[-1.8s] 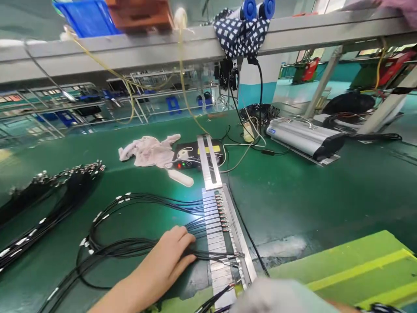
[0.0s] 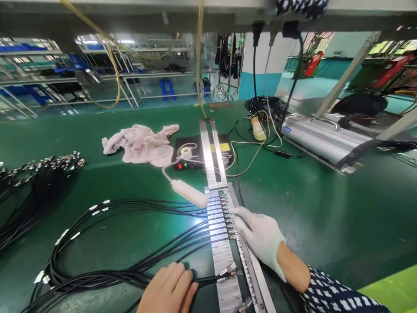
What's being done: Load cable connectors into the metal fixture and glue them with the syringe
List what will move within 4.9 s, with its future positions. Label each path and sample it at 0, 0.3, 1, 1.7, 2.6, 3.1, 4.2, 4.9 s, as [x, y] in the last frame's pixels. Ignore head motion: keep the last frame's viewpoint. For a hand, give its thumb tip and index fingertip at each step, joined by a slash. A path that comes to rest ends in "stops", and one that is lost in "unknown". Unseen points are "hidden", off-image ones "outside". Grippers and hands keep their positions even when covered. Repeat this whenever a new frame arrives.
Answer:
black cable with metal connector: hidden [218, 277] [228, 255] stops
black cable with metal connector: hidden hidden hidden hidden hidden hidden [207, 278] [231, 265]
right hand: [239, 220]/[231, 213] [243, 230]/[237, 216] [248, 224]/[241, 212] [248, 225]/[241, 214] [251, 233]/[242, 223] [256, 240]/[246, 229] [254, 237]/[246, 229] [257, 242]/[249, 236]

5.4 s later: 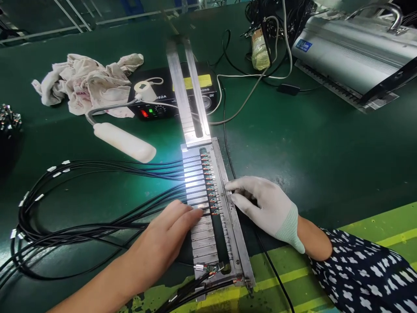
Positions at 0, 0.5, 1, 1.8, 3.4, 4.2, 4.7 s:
black cable with metal connector: [199, 267] [199, 267] [195, 264] [191, 261] [203, 222] stops
left hand: [188, 228]/[204, 216] [183, 243]/[204, 220] [198, 249]/[216, 224] [166, 264]/[175, 262] [175, 242]/[197, 224] [182, 253]/[197, 231] outside

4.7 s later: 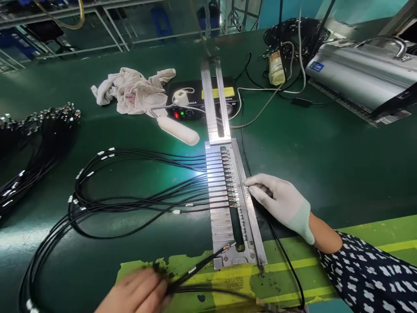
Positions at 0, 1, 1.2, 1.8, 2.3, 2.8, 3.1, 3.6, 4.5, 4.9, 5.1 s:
black cable with metal connector: [205, 262] [220, 237] [221, 215] [223, 214] [224, 208] [225, 209] [223, 210] [219, 219] [219, 219] hidden hidden
black cable with metal connector: hidden [198, 256] [198, 256] [198, 256] [198, 256] [198, 256] [198, 256] [198, 256] [218, 224] [222, 221] [222, 219]
left hand: [155, 280]/[165, 276] [193, 242]/[206, 236] [189, 231]/[209, 222] [195, 221]/[214, 210] [196, 219]/[219, 207] [200, 218]/[220, 206] [195, 225]/[220, 210] [195, 239]/[212, 225] [192, 237]/[206, 227] [194, 231]/[215, 219] [195, 231]/[216, 219]
right hand: [252, 188]/[245, 185] [254, 192]/[245, 185] [253, 190]/[245, 185] [252, 188]/[245, 184] [252, 188]/[246, 184] [252, 187]/[245, 184] [252, 187]/[245, 184] [234, 229]/[225, 215] [253, 208]/[244, 193] [252, 205]/[244, 193] [253, 204]/[244, 193]

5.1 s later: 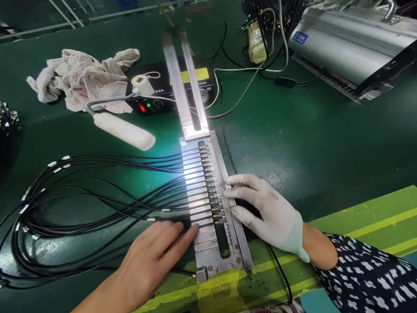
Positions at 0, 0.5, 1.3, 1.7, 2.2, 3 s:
black cable with metal connector: [182, 272] [182, 272] [194, 255] [200, 246] [207, 232] [205, 232]
left hand: [172, 247]/[196, 229] [169, 272]/[183, 252] unknown

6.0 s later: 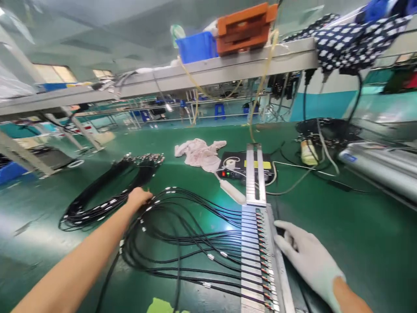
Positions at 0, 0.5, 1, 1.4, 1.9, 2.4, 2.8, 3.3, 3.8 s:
black cable with metal connector: [146, 195] [167, 215] [204, 253] outside [241, 296] [261, 278] [263, 279] [260, 282] [261, 282]
right hand: [279, 237]/[276, 226] [271, 218]/[265, 212] [285, 227]/[279, 218] [287, 238]/[279, 230] [286, 240]/[279, 233] stops

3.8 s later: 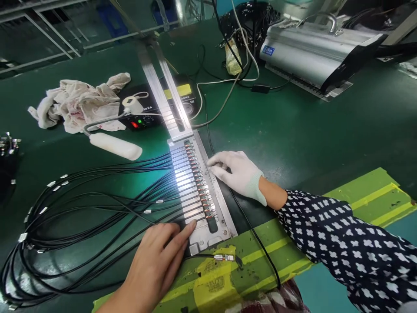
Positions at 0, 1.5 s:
right hand: [214, 169]/[208, 168] [214, 172]/[211, 181]

